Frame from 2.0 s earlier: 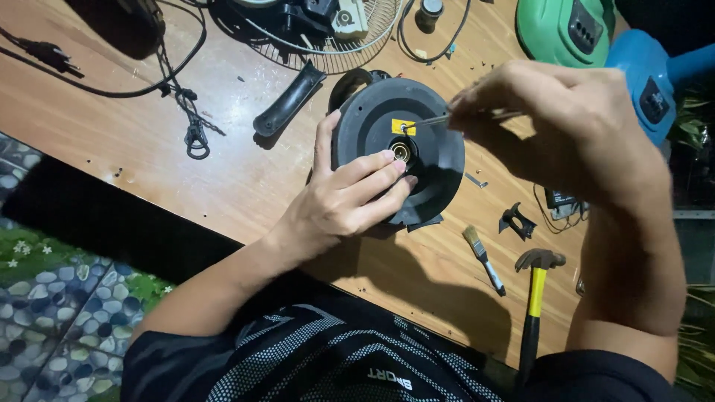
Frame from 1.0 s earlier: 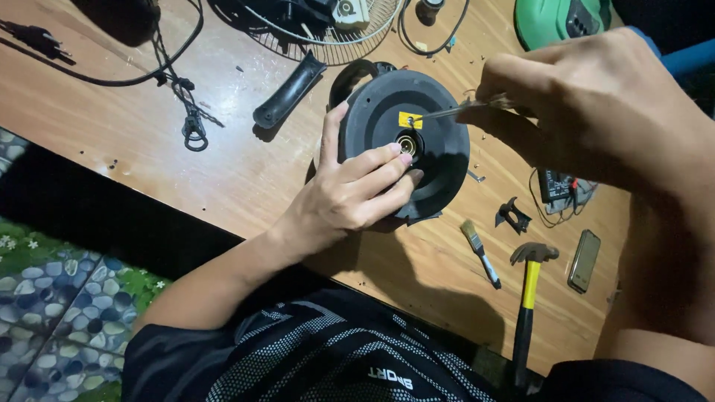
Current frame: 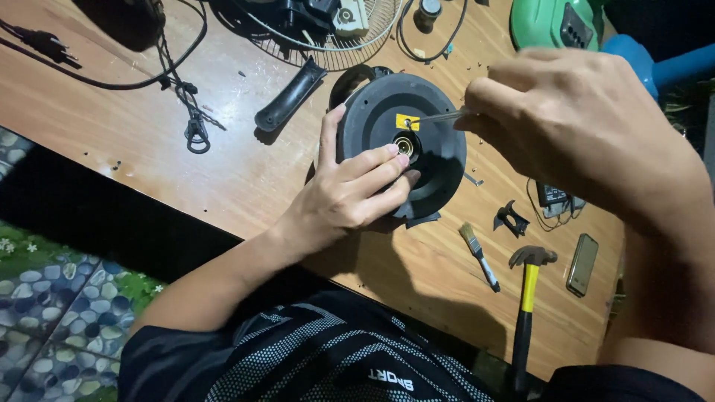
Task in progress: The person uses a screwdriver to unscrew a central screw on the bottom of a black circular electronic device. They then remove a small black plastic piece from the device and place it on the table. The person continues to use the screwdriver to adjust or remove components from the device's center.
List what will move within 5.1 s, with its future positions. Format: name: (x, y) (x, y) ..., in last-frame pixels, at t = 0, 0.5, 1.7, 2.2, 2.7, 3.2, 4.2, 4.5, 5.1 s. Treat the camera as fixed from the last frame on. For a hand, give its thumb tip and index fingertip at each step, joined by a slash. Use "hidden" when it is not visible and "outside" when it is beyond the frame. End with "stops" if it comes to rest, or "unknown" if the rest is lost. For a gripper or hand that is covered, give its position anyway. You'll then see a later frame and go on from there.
clear-handled screwdriver: (469, 114) (457, 119) (483, 107) (487, 108) (490, 109) (490, 109) (470, 96) (476, 100) (463, 109)
left hand: (415, 172)/(402, 184) (419, 168)/(397, 189) (407, 167)/(413, 176) (410, 167)/(412, 177) (410, 169)/(414, 177) stops
right hand: (455, 122)/(495, 112) (444, 132)/(490, 130) (475, 122)/(493, 99) (476, 120)/(499, 104) (483, 119)/(504, 103) (485, 118)/(506, 108) (466, 105)/(476, 94) (470, 124)/(483, 68) (469, 113)/(479, 100)

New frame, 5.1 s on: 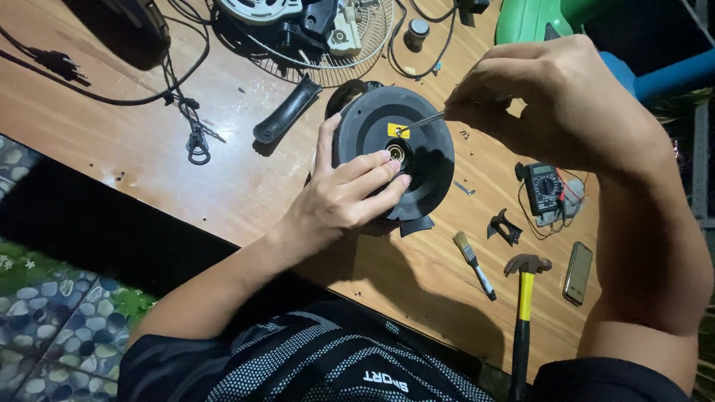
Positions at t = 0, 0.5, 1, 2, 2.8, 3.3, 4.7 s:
clear-handled screwdriver: (442, 115) (445, 111) (446, 110) (447, 109) (442, 107) (449, 98) (429, 96)
right hand: (449, 118)/(456, 106) (451, 116)/(467, 101) (450, 115)/(466, 102) (451, 119)/(466, 102) (451, 103)/(458, 97) (469, 90)/(452, 73) (512, 9)/(487, 66)

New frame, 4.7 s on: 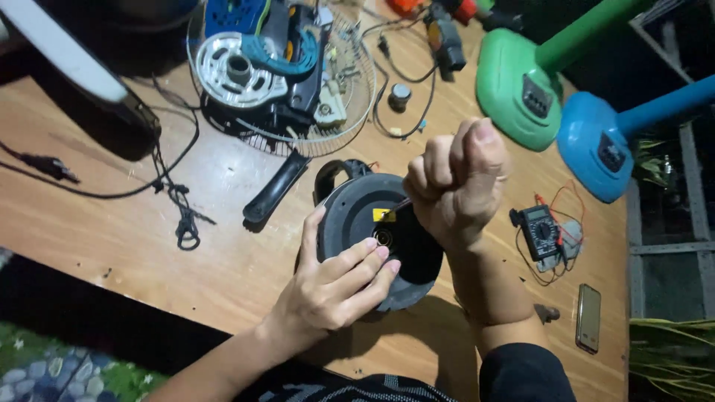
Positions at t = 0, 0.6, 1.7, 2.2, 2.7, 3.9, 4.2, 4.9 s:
clear-handled screwdriver: (407, 202) hidden hidden (412, 205) (392, 226) (393, 224) (405, 227) (410, 236)
left hand: (391, 265)/(393, 271) (381, 275)/(400, 275) (377, 272)/(384, 276) (395, 266)/(395, 270) (392, 277)/(398, 264) (395, 269)/(381, 289) (395, 265)/(387, 281) (394, 270)/(386, 289)
right hand: (477, 129)/(462, 171) (432, 207)/(449, 210) (403, 247)/(431, 252) (490, 142)/(481, 182) (441, 210)/(448, 240) (437, 178)/(448, 205) (472, 174)/(449, 173) (485, 149)/(459, 191)

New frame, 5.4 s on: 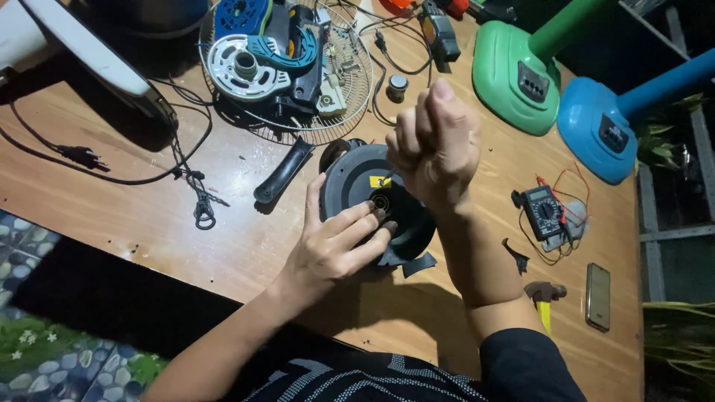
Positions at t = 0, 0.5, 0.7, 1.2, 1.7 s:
clear-handled screwdriver: (393, 176) (487, 174) (486, 210) (449, 230) hidden
left hand: (385, 223)/(382, 234) (386, 230)/(393, 230) (392, 263)/(392, 229) (330, 262)/(292, 183) (301, 278)/(293, 224)
right hand: (439, 89)/(435, 138) (581, 106)/(552, 148) (512, 153)/(502, 179) (435, 223)/(425, 215) (414, 246)/(419, 227)

